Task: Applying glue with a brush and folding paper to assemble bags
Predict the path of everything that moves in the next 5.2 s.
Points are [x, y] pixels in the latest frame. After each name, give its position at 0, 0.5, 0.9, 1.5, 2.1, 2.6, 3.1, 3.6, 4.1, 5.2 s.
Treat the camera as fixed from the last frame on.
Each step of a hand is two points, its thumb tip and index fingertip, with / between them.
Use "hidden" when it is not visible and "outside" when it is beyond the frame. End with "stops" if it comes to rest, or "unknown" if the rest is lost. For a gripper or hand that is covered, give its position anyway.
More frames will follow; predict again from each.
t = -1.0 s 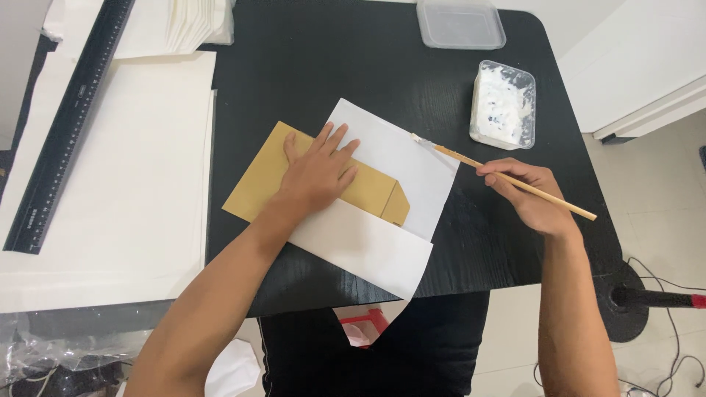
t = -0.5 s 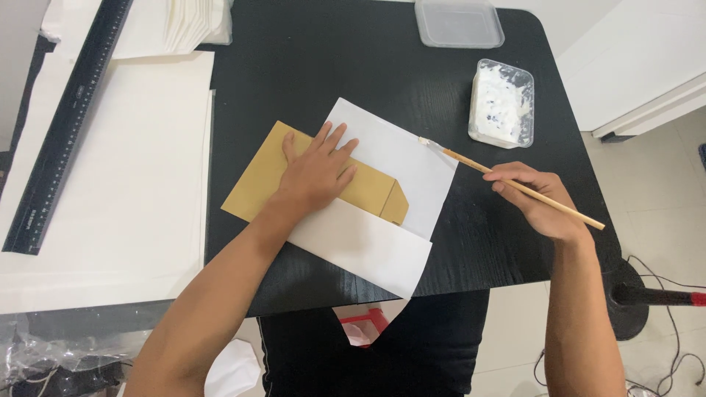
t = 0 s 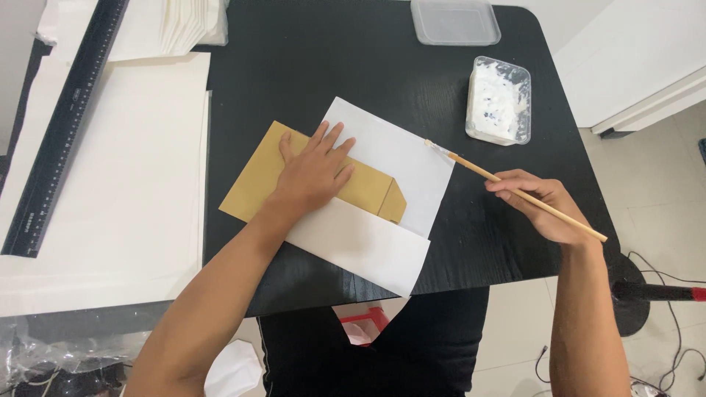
long wooden glue brush: [515, 190] [520, 196] [525, 199] [541, 209] [617, 144] [616, 115] [603, 99] [605, 98] [600, 100] [474, 112]
left hand: [349, 163]/[352, 141] [349, 164]/[352, 142] [349, 163]/[352, 142] [349, 165]/[352, 141] [349, 163]/[352, 141] [349, 163]/[352, 140] [349, 164]/[351, 140] [348, 162]/[352, 140] [347, 162]/[351, 140] [353, 166]/[340, 161]
right hand: [503, 194]/[487, 190] [504, 203]/[490, 196] [510, 203]/[492, 197] [525, 212]/[506, 209] [585, 137]/[575, 130] [582, 111]/[577, 114] [570, 101]/[568, 103] [574, 102]/[566, 106] [578, 103]/[570, 103] [460, 108]/[457, 103]

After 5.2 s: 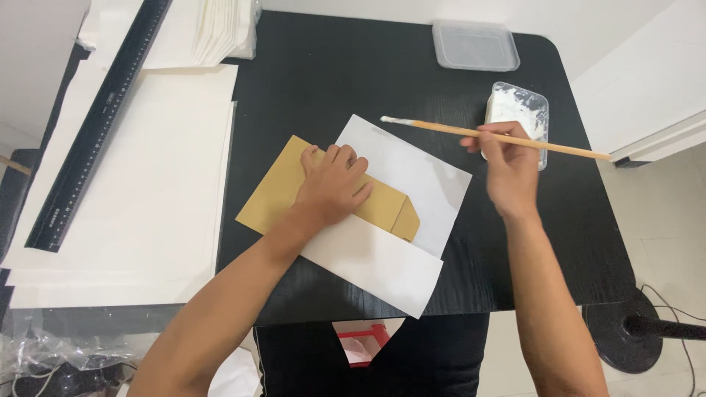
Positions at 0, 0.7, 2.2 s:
long wooden glue brush: [494, 137] [446, 136] [455, 151]
left hand: [369, 182]/[357, 176] [369, 184]/[369, 164] [367, 181]/[370, 159]
right hand: [480, 132]/[478, 127] [431, 128]/[429, 132] [441, 144]/[443, 148]

